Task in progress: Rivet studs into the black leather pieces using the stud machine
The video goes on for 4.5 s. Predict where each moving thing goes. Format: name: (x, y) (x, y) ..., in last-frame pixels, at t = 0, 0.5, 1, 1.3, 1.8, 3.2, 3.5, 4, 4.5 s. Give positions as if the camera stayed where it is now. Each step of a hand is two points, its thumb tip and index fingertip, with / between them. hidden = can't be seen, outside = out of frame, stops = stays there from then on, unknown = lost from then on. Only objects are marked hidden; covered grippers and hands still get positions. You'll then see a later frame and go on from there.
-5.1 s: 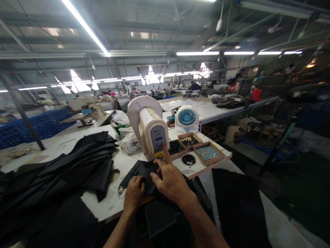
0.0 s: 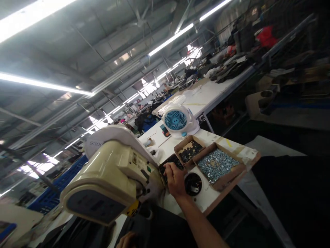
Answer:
black leather piece: hidden hidden (155, 227) (153, 238) (154, 238) (152, 247) outside stops
right hand: (168, 166)/(163, 169) (163, 172)/(159, 176) (161, 177)/(159, 181) (157, 183)/(158, 185) (161, 195)/(165, 197) (157, 213)/(164, 219) (157, 212)/(163, 219) stops

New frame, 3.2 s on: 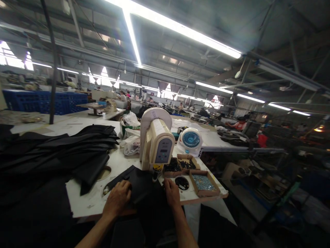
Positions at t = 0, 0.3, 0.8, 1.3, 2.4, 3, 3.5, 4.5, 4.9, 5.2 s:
black leather piece: (150, 196) (150, 198) (150, 199) (150, 198) (151, 198) (151, 199) (150, 199) (153, 200) stops
left hand: (128, 190)/(131, 189) (130, 189)/(132, 189) (131, 188)/(133, 188) (131, 189)/(133, 189) (131, 189)/(133, 189) (131, 188)/(133, 188) (131, 189)/(133, 189) (159, 176)/(155, 172) stops

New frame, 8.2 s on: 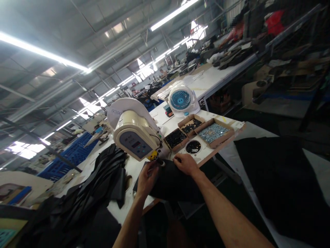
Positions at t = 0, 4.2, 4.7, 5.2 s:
black leather piece: (170, 183) hidden hidden (161, 180)
right hand: (175, 159)/(175, 162) (163, 130)/(160, 130) (163, 130)/(160, 129) unknown

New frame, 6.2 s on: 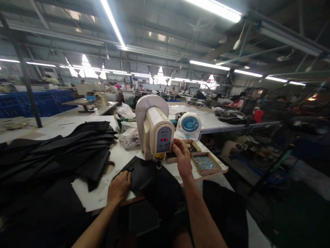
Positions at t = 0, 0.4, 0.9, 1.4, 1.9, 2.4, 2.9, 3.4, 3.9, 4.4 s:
right hand: (175, 145)/(174, 140) (170, 148)/(171, 141) (167, 153)/(171, 140) (164, 152)/(171, 141) (165, 155)/(171, 140) (164, 155)/(171, 140) (164, 154)/(171, 140) (164, 152)/(171, 140) (165, 147)/(171, 140) (164, 149)/(171, 141)

